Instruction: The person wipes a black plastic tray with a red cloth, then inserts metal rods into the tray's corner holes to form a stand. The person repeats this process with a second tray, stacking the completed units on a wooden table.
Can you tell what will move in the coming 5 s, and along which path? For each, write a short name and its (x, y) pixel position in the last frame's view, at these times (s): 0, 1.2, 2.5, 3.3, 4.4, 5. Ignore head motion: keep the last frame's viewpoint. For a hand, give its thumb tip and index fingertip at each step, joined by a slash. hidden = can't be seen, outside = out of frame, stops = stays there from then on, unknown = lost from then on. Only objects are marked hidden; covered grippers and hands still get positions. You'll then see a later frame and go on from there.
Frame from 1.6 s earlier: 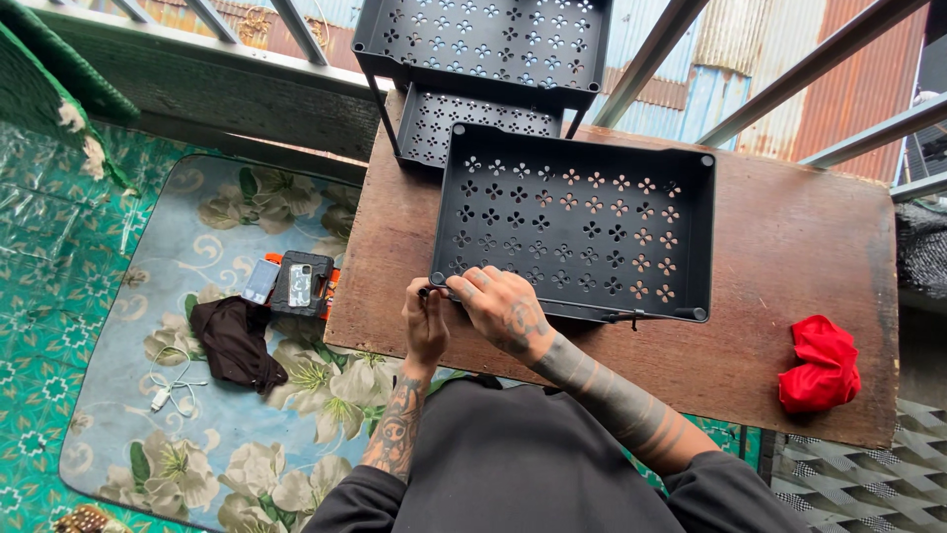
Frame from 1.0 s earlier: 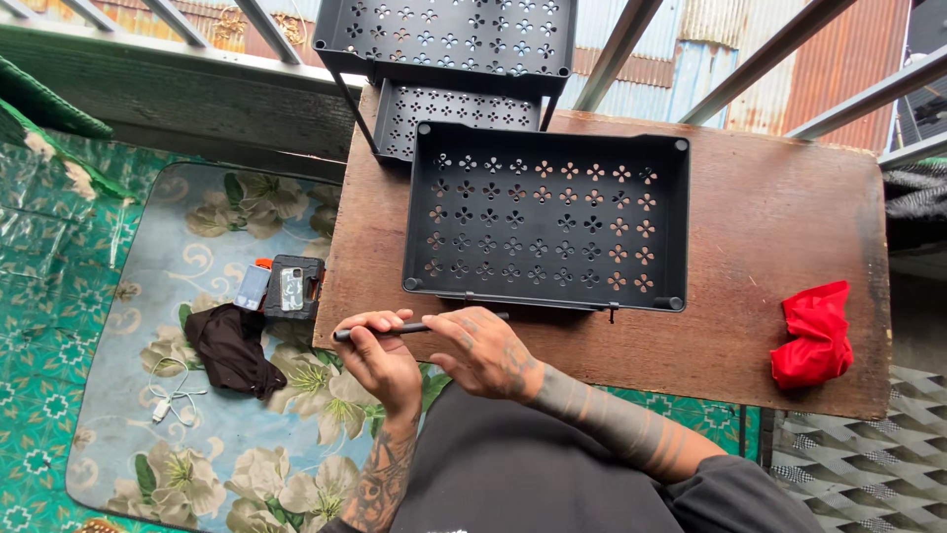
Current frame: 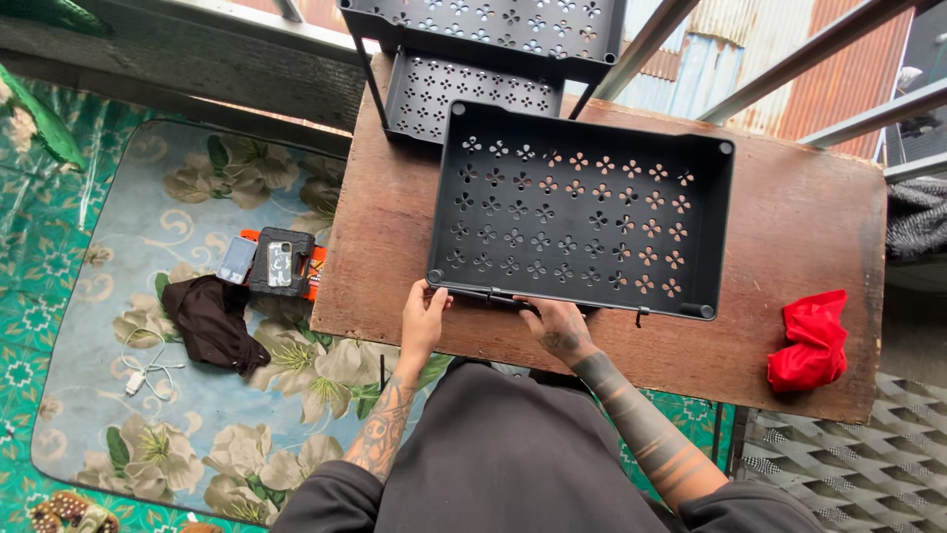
black perforated plastic tray: (582, 210) (582, 210) (582, 210) (538, 203) (592, 223) (632, 207)
black metal rod: (496, 296) (517, 148) (512, 55) hidden hidden hidden
left hand: (442, 290)/(441, 282) (435, 139)/(427, 125) (558, 99)/(566, 71) (646, 321)/(657, 299) (683, 338)/(693, 325) (707, 352)/(731, 328)
right hand: (523, 313)/(522, 296) (600, 176)/(600, 155) (614, 86)/(613, 70) (643, 310)/(633, 285) (704, 309)/(682, 252) (742, 276)/(748, 207)

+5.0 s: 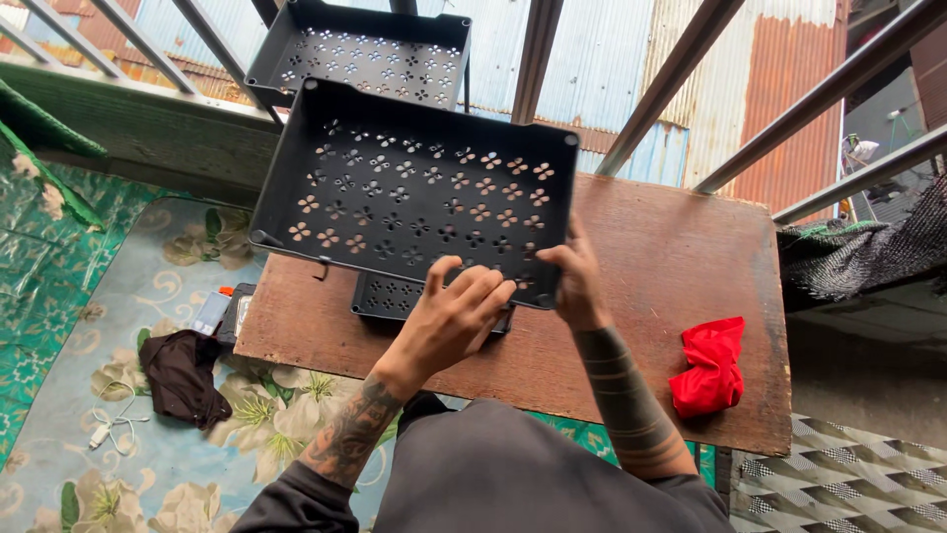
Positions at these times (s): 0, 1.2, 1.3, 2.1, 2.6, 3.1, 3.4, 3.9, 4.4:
black perforated plastic tray: (417, 194) (625, 275) (625, 275) (628, 263) (637, 275) stops
red cloth: (709, 369) (709, 369) (709, 369) (719, 369) (704, 383) (682, 354) (631, 292) (626, 285) (626, 285)
black metal rod: hidden (501, 311) (501, 311) (501, 311) (501, 311) (501, 311) (501, 311) (504, 319) (513, 282)
left hand: (498, 312)/(506, 286) (583, 319)/(595, 315) (582, 318)/(593, 314) (589, 321)/(600, 315) (608, 343)/(618, 318) (597, 378)/(613, 351) (558, 377)/(571, 356) (491, 348)/(493, 323) (499, 317)/(505, 295)
right hand: (547, 255)/(552, 200) (693, 317)/(695, 307) (693, 317)/(693, 308) (721, 376)/(726, 365) (674, 388)/(715, 373) (692, 356)/(697, 346) (635, 292)/(656, 283) (484, 321)/(487, 324) (529, 252)/(523, 251)

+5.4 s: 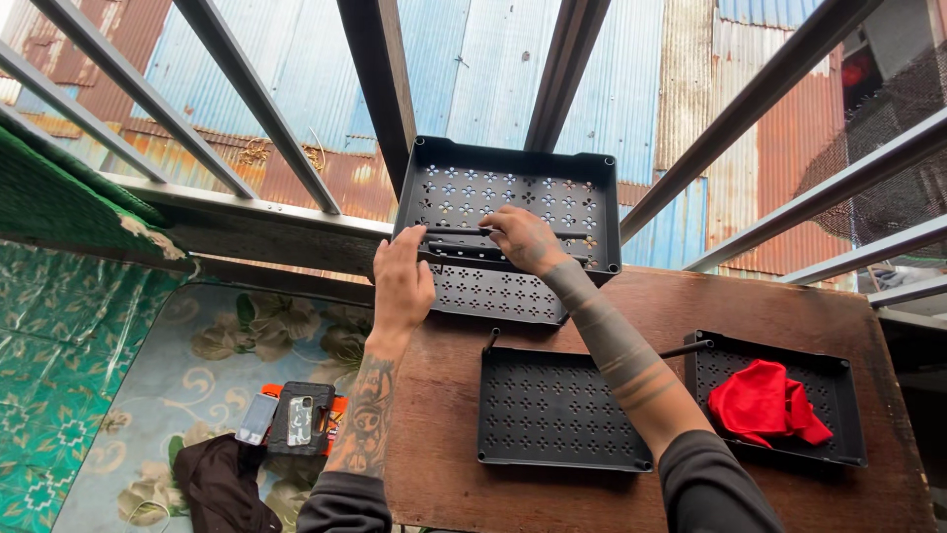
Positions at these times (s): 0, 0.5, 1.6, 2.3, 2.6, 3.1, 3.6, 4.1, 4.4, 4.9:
black metal rod: (681, 349) (681, 349) (664, 357) (672, 301) (524, 236) (517, 248) stops
black metal rod: (491, 339) (491, 339) (491, 339) (491, 339) (491, 339) (491, 339) (508, 359) (505, 355) (502, 352) (515, 307)
left hand: (423, 265)/(422, 229) (512, 299)/(519, 266) (606, 357)/(610, 353) (667, 370)/(671, 342) (553, 364)/(549, 340) (477, 387)/(468, 362) (503, 369)/(498, 350) (498, 370)/(492, 352) (495, 370)/(493, 350) (493, 359)/(479, 334)
right hand: (493, 235)/(483, 226) (557, 253)/(546, 236) (641, 344)/(655, 362) (690, 291)/(689, 261) (541, 260)/(532, 231) (498, 260)/(487, 241) (487, 349)/(496, 351) (480, 345)/(500, 365) (473, 361)/(501, 371) (513, 322)/(504, 304)

